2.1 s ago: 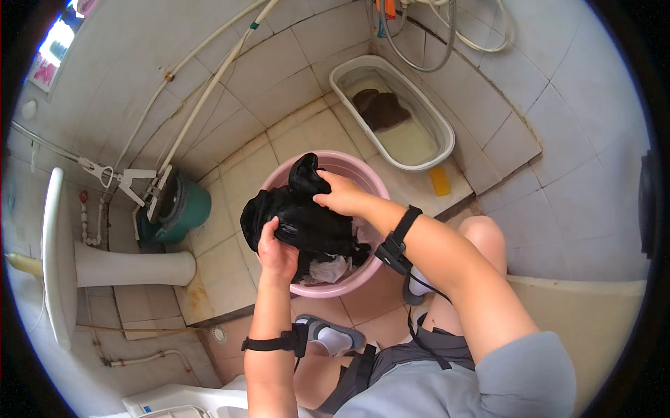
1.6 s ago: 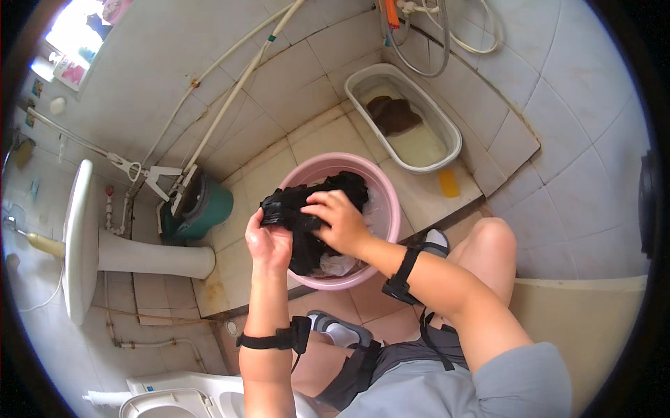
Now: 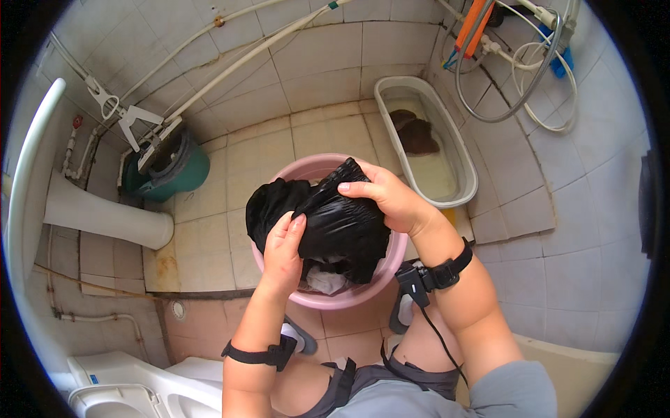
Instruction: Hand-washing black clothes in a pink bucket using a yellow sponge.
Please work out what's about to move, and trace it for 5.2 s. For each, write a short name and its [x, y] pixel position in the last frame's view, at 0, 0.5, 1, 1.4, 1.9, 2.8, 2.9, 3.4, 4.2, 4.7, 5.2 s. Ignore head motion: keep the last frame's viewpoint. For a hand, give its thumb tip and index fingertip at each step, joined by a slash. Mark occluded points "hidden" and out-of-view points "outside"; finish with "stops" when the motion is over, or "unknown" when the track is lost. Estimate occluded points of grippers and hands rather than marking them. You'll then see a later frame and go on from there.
black garment with elastic waistband: [343, 225] [335, 213] [332, 221] [334, 223] [329, 223] [329, 238] [334, 239] [329, 246] [329, 235] [334, 232] [335, 236]
left hand: [301, 216]/[313, 210] [347, 230]/[320, 199] [334, 225]/[331, 218] [332, 225]/[333, 227] [330, 226]/[328, 220] [299, 213]/[314, 206] [313, 221]/[325, 208] [306, 226]/[319, 215] [297, 211]/[308, 199] [300, 214]/[306, 204] [305, 221]/[295, 203]
right hand: [343, 188]/[333, 179] [340, 199]/[332, 172] [332, 205]/[324, 174] [327, 207]/[320, 180] [327, 221]/[309, 182] [339, 202]/[330, 207] [339, 201]/[328, 206] [334, 228]/[323, 222] [333, 213]/[319, 208] [337, 208]/[325, 207] [331, 206]/[320, 194]

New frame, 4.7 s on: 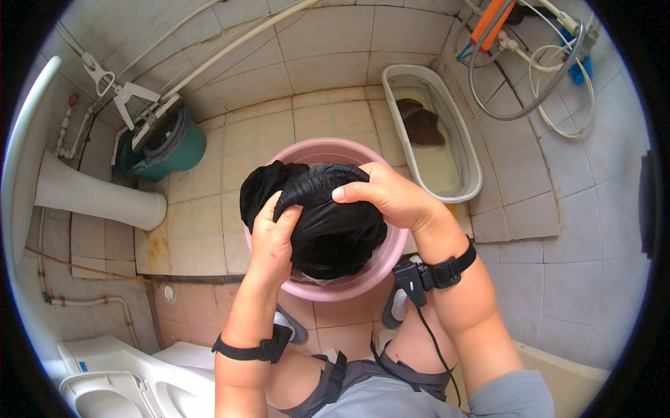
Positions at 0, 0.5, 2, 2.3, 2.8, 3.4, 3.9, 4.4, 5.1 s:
black garment with elastic waistband: [333, 223] [333, 226] [357, 202] [336, 199] [332, 205] [347, 224] [328, 228] [348, 220] [337, 229]
left hand: [297, 201]/[304, 190] [302, 209]/[292, 189] [167, 184]/[186, 167] [159, 189]/[168, 165] [173, 194]/[182, 179] [241, 227]/[237, 220] [224, 249]/[235, 223] [247, 244]/[244, 234] [250, 225]/[269, 220]
right hand: [338, 197]/[324, 195] [331, 194]/[319, 180] [442, 166]/[432, 152] [406, 174]/[412, 148] [390, 179]/[393, 146] [394, 204]/[389, 198] [387, 225]/[372, 199] [411, 195]/[405, 188] [396, 196]/[392, 199]

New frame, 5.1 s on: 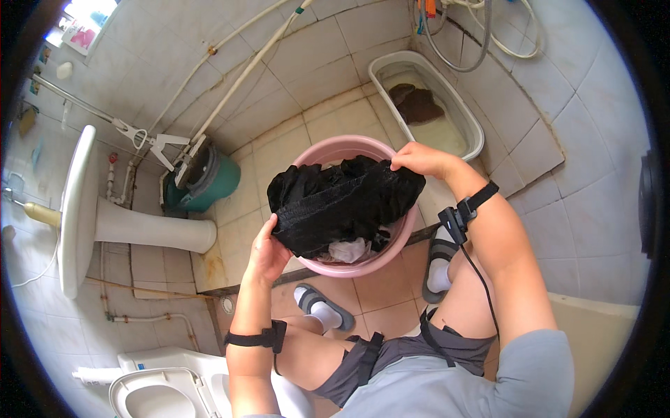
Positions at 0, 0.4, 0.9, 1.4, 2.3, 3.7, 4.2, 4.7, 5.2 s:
black garment with elastic waistband: [345, 206] [340, 213] [323, 210] [318, 211] [324, 215] [323, 211] [317, 220] [322, 207] [320, 205]
left hand: [273, 215]/[290, 210] [276, 215]/[281, 210] [294, 214]/[296, 217] [297, 215]/[308, 214] [311, 199]/[311, 193] [301, 202]/[302, 190] [289, 202]/[290, 194] [300, 194]/[299, 182] [300, 195]/[298, 184]
right hand: [392, 167]/[391, 172] [399, 175]/[403, 177] [332, 246]/[332, 235] [319, 225]/[311, 212] [307, 184]/[307, 182] [302, 190]/[297, 183] [295, 189]/[294, 186] [297, 187]/[290, 187] [314, 184]/[314, 176]

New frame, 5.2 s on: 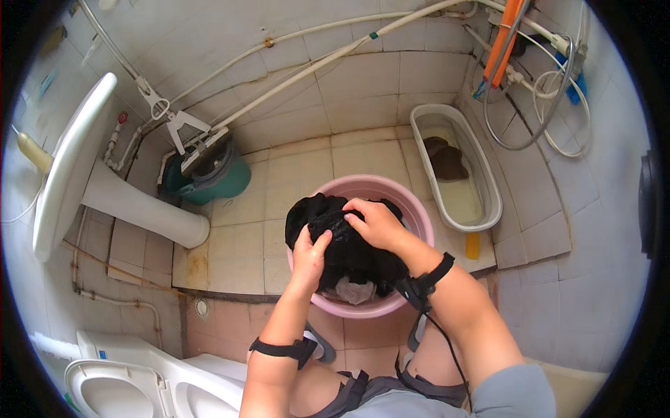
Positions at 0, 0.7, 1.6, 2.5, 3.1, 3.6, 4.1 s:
black garment with elastic waistband: [345, 246] [334, 257] [348, 252] [352, 253] [344, 252] [352, 244] [352, 247]
left hand: [329, 230]/[327, 218] [331, 232]/[329, 222] [329, 220]/[334, 210] [334, 229]/[332, 219] [315, 220]/[314, 211] [342, 225]/[337, 210] [343, 232]/[332, 217]
right hand: [345, 222]/[345, 213] [333, 225]/[331, 219] [336, 215]/[333, 209] [341, 203]/[343, 200] [332, 234]/[331, 228] [341, 201]/[354, 204] [338, 202]/[351, 213]

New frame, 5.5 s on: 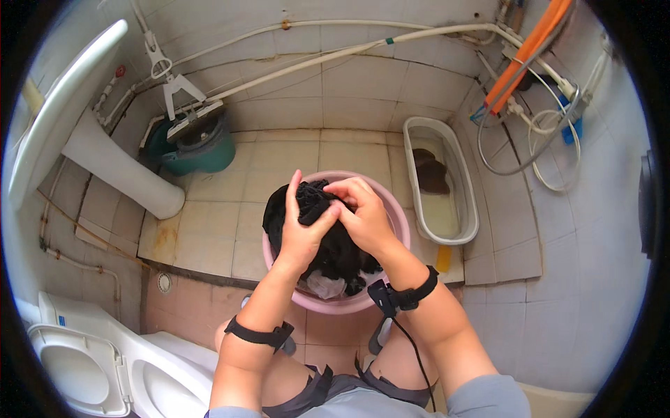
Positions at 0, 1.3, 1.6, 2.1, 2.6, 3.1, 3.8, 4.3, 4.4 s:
black garment with elastic waistband: [330, 235] [383, 73] [317, 192] [304, 236] [302, 238] [306, 238] [313, 237] [306, 233] [302, 235]
left hand: [334, 210]/[300, 175] outside [275, 131]/[264, 122] [266, 208]/[287, 203] [257, 206]/[272, 202] [256, 211]/[255, 206] [255, 210]/[249, 204] [262, 211]/[275, 205] [266, 213]/[284, 208]
right hand: [334, 205]/[328, 190] [357, 188]/[388, 144] [351, 205]/[348, 186] [324, 254]/[322, 223] [329, 232]/[329, 229] [339, 225]/[340, 224] [346, 218]/[343, 214] [331, 241]/[330, 207] [316, 256]/[312, 212]

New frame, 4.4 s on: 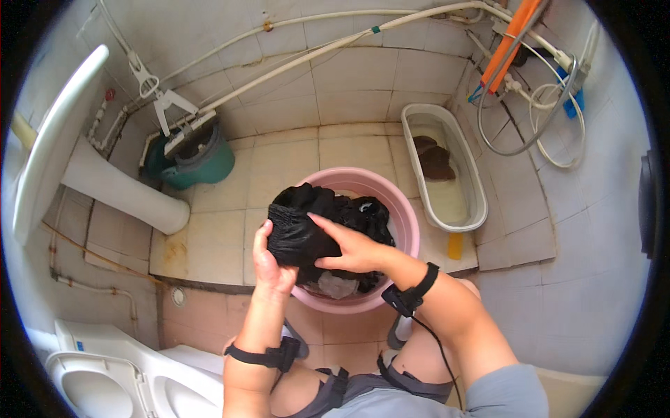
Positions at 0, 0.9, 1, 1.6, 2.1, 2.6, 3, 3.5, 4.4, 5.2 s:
black garment with elastic waistband: [306, 238] [325, 250] [333, 242] [329, 241] [318, 248] [325, 240] [320, 247] [315, 236] [345, 238] [324, 240]
left hand: [267, 221]/[285, 213] [313, 246]/[306, 226] [311, 246]/[303, 228] [302, 248]/[297, 230] [299, 255]/[296, 238] [302, 254]/[295, 225] [296, 238]/[297, 227] [296, 231]/[271, 209] [294, 249]/[287, 230] [302, 231]/[296, 208]
right hand: [322, 258]/[313, 214] [315, 220]/[320, 217] [307, 231]/[311, 227] [360, 201]/[361, 204] [396, 231]/[392, 232] [347, 187]/[339, 196] [337, 235]/[330, 201] [323, 224]/[319, 198] [390, 230]/[392, 232] [341, 225]/[334, 205]

